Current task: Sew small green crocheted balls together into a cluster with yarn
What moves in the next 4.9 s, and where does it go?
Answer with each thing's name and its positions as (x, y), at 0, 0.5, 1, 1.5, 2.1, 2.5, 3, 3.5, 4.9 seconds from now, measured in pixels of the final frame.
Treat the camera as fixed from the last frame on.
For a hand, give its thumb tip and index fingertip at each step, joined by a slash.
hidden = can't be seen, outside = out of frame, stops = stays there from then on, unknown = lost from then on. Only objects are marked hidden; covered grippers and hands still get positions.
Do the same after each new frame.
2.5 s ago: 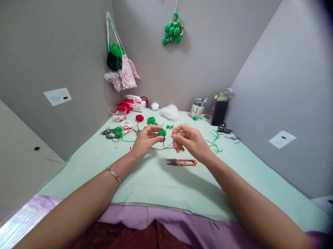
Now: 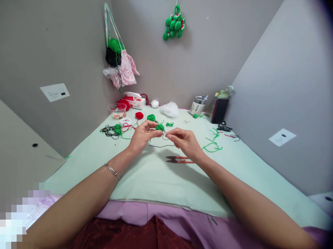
small green crocheted ball: (160, 128) (163, 130) (162, 129) (163, 131) (164, 134) (165, 138) (167, 140) (166, 145) (162, 132)
metal sewing needle: (165, 132) (166, 134) (165, 133) (166, 134) (167, 136) (168, 135) (170, 136) (190, 113) (169, 134)
black yarn strand: (165, 141) (167, 144) (167, 144) (168, 144) (166, 146) (169, 145) (170, 147) (180, 137) (169, 141)
left hand: (163, 132)/(157, 127) (166, 134)/(159, 131) (164, 133)/(160, 128) (165, 134)/(160, 130) (167, 137)/(163, 132) (170, 143)/(167, 137) (171, 145)/(168, 140) (170, 148)/(168, 145) (166, 138)/(163, 129)
right hand: (167, 135)/(167, 138) (167, 135)/(167, 139) (168, 136)/(164, 137) (167, 136)/(167, 139) (167, 138)/(168, 131) (169, 136)/(170, 139) (173, 134)/(173, 137) (191, 117)/(194, 120) (174, 136)/(171, 140)

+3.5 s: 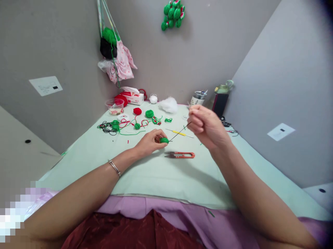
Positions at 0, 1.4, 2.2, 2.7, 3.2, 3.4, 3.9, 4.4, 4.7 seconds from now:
small green crocheted ball: (164, 140) (160, 128) (161, 128) (161, 128) (161, 130) (160, 129) (160, 128) (162, 134) (164, 138)
metal sewing needle: (188, 107) (167, 130) (166, 131) (166, 131) (165, 132) (164, 132) (164, 130) (174, 122) (182, 116)
black yarn strand: (178, 132) (167, 137) (166, 139) (166, 139) (164, 140) (164, 139) (164, 139) (167, 141) (173, 133)
left hand: (168, 144)/(166, 140) (164, 133)/(162, 125) (164, 134)/(161, 126) (164, 132)/(160, 126) (166, 134)/(162, 127) (164, 132)/(160, 126) (162, 131)/(159, 125) (167, 139)/(165, 133) (167, 144)/(167, 137)
right hand: (189, 111)/(192, 114) (172, 131)/(169, 135) (168, 133)/(168, 136) (168, 133)/(166, 133) (165, 136)/(166, 137) (166, 135)/(164, 135) (166, 135)/(164, 133) (165, 135)/(166, 137) (181, 115)/(182, 119)

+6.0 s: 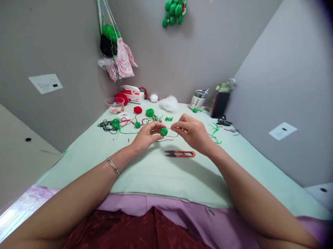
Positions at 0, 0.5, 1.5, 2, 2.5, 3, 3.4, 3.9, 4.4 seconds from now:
metal sewing needle: (170, 129) (169, 129) (170, 129) (169, 129) (169, 131) (167, 133) (170, 129) (174, 121) (173, 128)
left hand: (165, 138)/(166, 128) (164, 138)/(166, 129) (166, 139)/(163, 129) (168, 140)/(165, 131) (169, 141)/(166, 132) (169, 141)/(162, 134) (169, 139)/(161, 136) (166, 138)/(161, 135) (166, 132)/(159, 125)
right hand: (175, 127)/(172, 131) (175, 129)/(172, 133) (175, 130)/(172, 132) (173, 131)/(171, 133) (171, 133)/(171, 134) (168, 132)/(168, 134) (165, 136)/(162, 136) (177, 121)/(176, 127) (176, 127)/(167, 119)

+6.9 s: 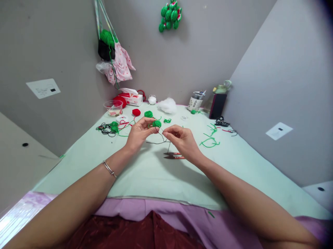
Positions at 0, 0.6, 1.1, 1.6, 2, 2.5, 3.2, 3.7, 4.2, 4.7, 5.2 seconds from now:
small green crocheted ball: (157, 124) (157, 125) (158, 126) (159, 128) (160, 131) (164, 136) (167, 144) (166, 137) (161, 128) stops
metal sewing needle: (162, 131) (163, 131) (162, 130) (163, 131) (164, 131) (166, 132) (184, 114) (186, 111) (172, 123) (165, 129) (164, 130)
black yarn strand: (162, 140) (165, 140) (165, 140) (163, 141) (162, 143) (165, 145) (177, 134) (180, 130) (170, 129) (163, 141) (164, 141)
left hand: (161, 129)/(156, 122) (161, 129)/(156, 124) (162, 129)/(156, 125) (164, 133)/(159, 126) (166, 136)/(162, 129) (168, 140)/(166, 135) (171, 148)/(171, 143) (169, 143)/(168, 133) (162, 132)/(160, 124) (162, 133)/(158, 124) (163, 134)/(158, 126)
right hand: (164, 133)/(164, 136) (167, 133)/(164, 135) (165, 133)/(164, 135) (163, 135)/(166, 134) (165, 132)/(164, 133) (166, 132)/(167, 134) (185, 113)/(189, 120) (188, 109)/(188, 113) (174, 123)/(174, 126) (169, 131)/(168, 134) (165, 132)/(167, 135)

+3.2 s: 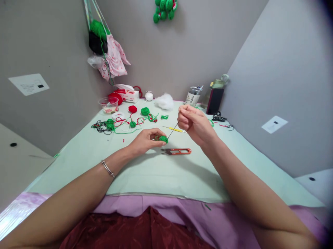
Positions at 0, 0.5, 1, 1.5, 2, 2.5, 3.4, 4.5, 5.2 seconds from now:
small green crocheted ball: (163, 140) (162, 133) (157, 124) (155, 124) (155, 125) (155, 125) (156, 130) (160, 129) (156, 125)
metal sewing needle: (180, 109) (182, 106) (167, 118) (161, 125) (160, 126) (159, 128) hidden (177, 111) (163, 125)
black yarn strand: (173, 129) (176, 125) (165, 125) (160, 137) (160, 137) (159, 138) (158, 138) (171, 123) (159, 138)
left hand: (168, 144)/(167, 139) (165, 139)/(165, 129) (159, 128)/(156, 120) (158, 129)/(154, 120) (159, 130)/(154, 123) (160, 130)/(152, 123) (158, 134)/(158, 129) (161, 132)/(160, 126) (159, 130)/(156, 123)
right hand: (181, 108)/(185, 115) (183, 103)/(184, 108) (169, 118)/(170, 122) (165, 127)/(164, 131) (161, 128)/(163, 131) (159, 128)/(162, 131) (160, 129)/(163, 132) (178, 110)/(178, 113) (170, 124)/(166, 128)

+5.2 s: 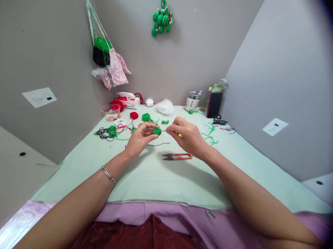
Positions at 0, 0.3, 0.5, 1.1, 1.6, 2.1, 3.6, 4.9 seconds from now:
small green crocheted ball: (157, 131) (157, 131) (157, 131) (159, 134) (158, 135) (159, 137) (162, 142) (155, 128)
metal sewing needle: (164, 131) (164, 131) (163, 131) (164, 133) hidden hidden (174, 118) (151, 150)
black yarn strand: (160, 144) (160, 144) (160, 144) (163, 141) (160, 143) hidden (170, 131) (156, 138)
left hand: (160, 136)/(156, 129) (160, 136)/(156, 129) (159, 137)/(156, 129) (161, 139)/(155, 132) (161, 139)/(157, 133) (163, 141)/(161, 134) (167, 148)/(170, 137) (158, 133)/(154, 126)
right hand: (170, 129)/(166, 134) (170, 130)/(167, 135) (169, 131)/(166, 135) (165, 134)/(165, 135) (164, 135)/(165, 136) (163, 135)/(158, 136) (176, 117)/(176, 120) (158, 149)/(153, 153)

